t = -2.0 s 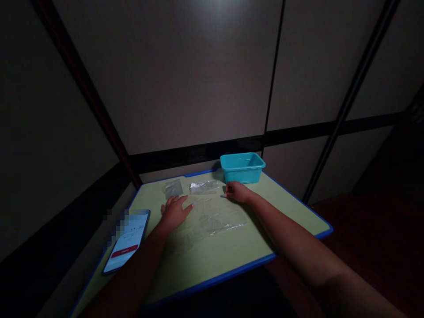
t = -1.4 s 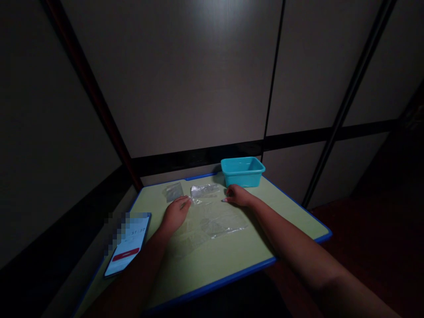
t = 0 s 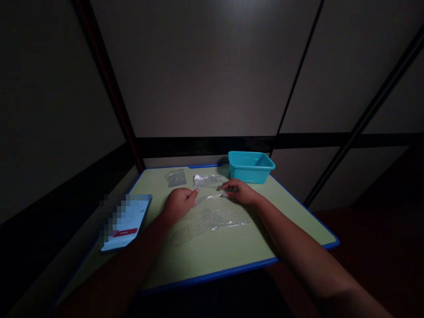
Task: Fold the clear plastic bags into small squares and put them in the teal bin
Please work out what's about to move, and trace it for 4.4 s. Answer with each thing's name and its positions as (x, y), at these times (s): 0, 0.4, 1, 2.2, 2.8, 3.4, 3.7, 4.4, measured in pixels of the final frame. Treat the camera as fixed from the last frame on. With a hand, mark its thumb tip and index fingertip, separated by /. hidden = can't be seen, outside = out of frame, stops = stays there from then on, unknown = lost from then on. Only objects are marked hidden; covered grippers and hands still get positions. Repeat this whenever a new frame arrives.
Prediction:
left hand: (198, 190)/(195, 206) (201, 192)/(195, 209) (208, 206)/(211, 193) (201, 210)/(203, 195) (201, 213)/(202, 195) (202, 205)/(204, 190) (202, 210)/(201, 192) (200, 207)/(200, 191)
right hand: (225, 195)/(222, 190) (228, 193)/(227, 194) (228, 193)/(225, 193) (227, 193)/(225, 191) (230, 191)/(228, 192) (232, 190)/(230, 191) stops

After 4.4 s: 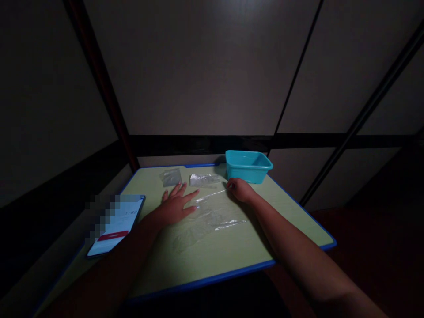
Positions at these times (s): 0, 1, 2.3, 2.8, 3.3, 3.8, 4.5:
right hand: (231, 189)/(227, 188) (221, 193)/(225, 195) (221, 193)/(225, 196) (210, 212)/(203, 192) (210, 216)/(206, 194) (215, 210)/(220, 188) (210, 214)/(204, 193)

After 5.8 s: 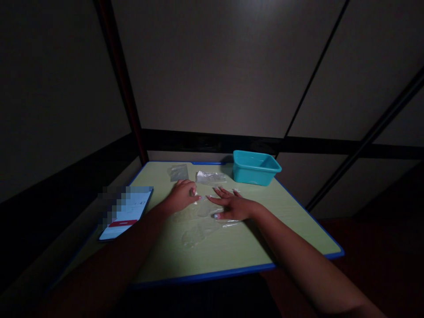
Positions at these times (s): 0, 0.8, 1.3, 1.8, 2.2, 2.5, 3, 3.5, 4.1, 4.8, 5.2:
large clear plastic bag: (207, 217) (206, 215) (210, 214) (209, 214) (211, 212) (212, 213) (214, 210) (215, 211) (213, 209) stops
left hand: (200, 198)/(194, 195) (198, 189)/(192, 186) (208, 208)/(203, 193) (206, 211)/(191, 193) (211, 211)/(207, 190) (210, 212)/(207, 194) unknown
right hand: (216, 220)/(209, 197) (216, 220)/(208, 197) (216, 213)/(212, 189) (218, 209)/(218, 186) (219, 210)/(218, 187) (220, 207)/(220, 187) (225, 198)/(229, 183) (220, 202)/(218, 187) (227, 197)/(228, 183) (226, 196)/(228, 181) (227, 219)/(222, 186)

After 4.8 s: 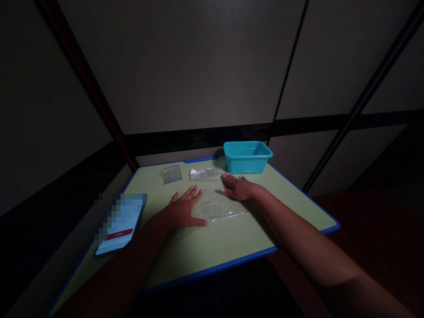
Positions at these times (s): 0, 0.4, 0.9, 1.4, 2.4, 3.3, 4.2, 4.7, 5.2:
left hand: (206, 225)/(202, 190) (206, 216)/(202, 188) unknown
right hand: (221, 190)/(221, 175) (224, 213)/(216, 181) (225, 208)/(219, 181) (212, 198)/(209, 181) (223, 186)/(224, 175) (217, 192)/(218, 178) (226, 167)/(225, 175) (234, 157)/(227, 170) (233, 157)/(227, 172)

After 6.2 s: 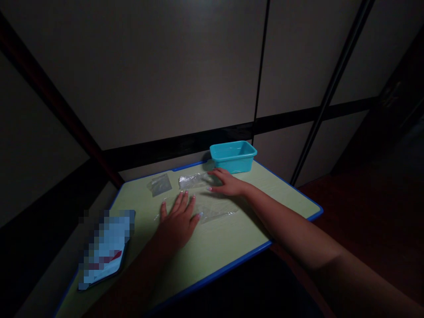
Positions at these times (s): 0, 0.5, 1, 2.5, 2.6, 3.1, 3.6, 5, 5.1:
left hand: (197, 214)/(196, 198) (199, 211)/(193, 193) (200, 212)/(193, 194) (212, 235)/(219, 224) (212, 238)/(218, 223) (211, 238)/(217, 219) (209, 227)/(215, 216) (200, 219)/(202, 192) (199, 218)/(200, 190)
right hand: (209, 191)/(208, 173) (211, 221)/(197, 185) (224, 223)/(205, 186) (211, 182)/(210, 179) (211, 182)/(210, 181) (210, 183)/(210, 182) (213, 204)/(210, 199) (219, 201)/(217, 201) (219, 200)/(218, 199)

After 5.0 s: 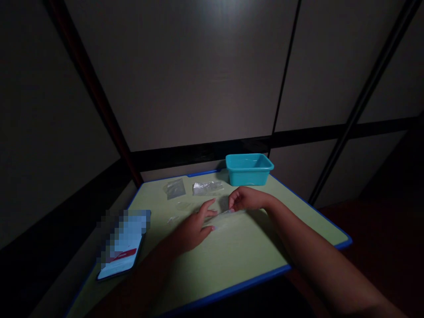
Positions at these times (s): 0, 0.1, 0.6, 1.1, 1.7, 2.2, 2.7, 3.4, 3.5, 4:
left hand: (212, 229)/(216, 202) (211, 228)/(215, 200) (204, 214)/(206, 215) (198, 209)/(195, 212) (197, 207)/(195, 209) (196, 205)/(196, 209) (195, 205)/(196, 209) (193, 205)/(194, 208) stops
right hand: (233, 213)/(231, 213) (233, 212)/(232, 211) (233, 208)/(233, 206) (228, 201)/(231, 201) (226, 200)/(229, 201) (225, 199)/(230, 202) (227, 194)/(230, 197) (230, 193)/(232, 194) (232, 194)/(232, 193) (235, 195)/(232, 194)

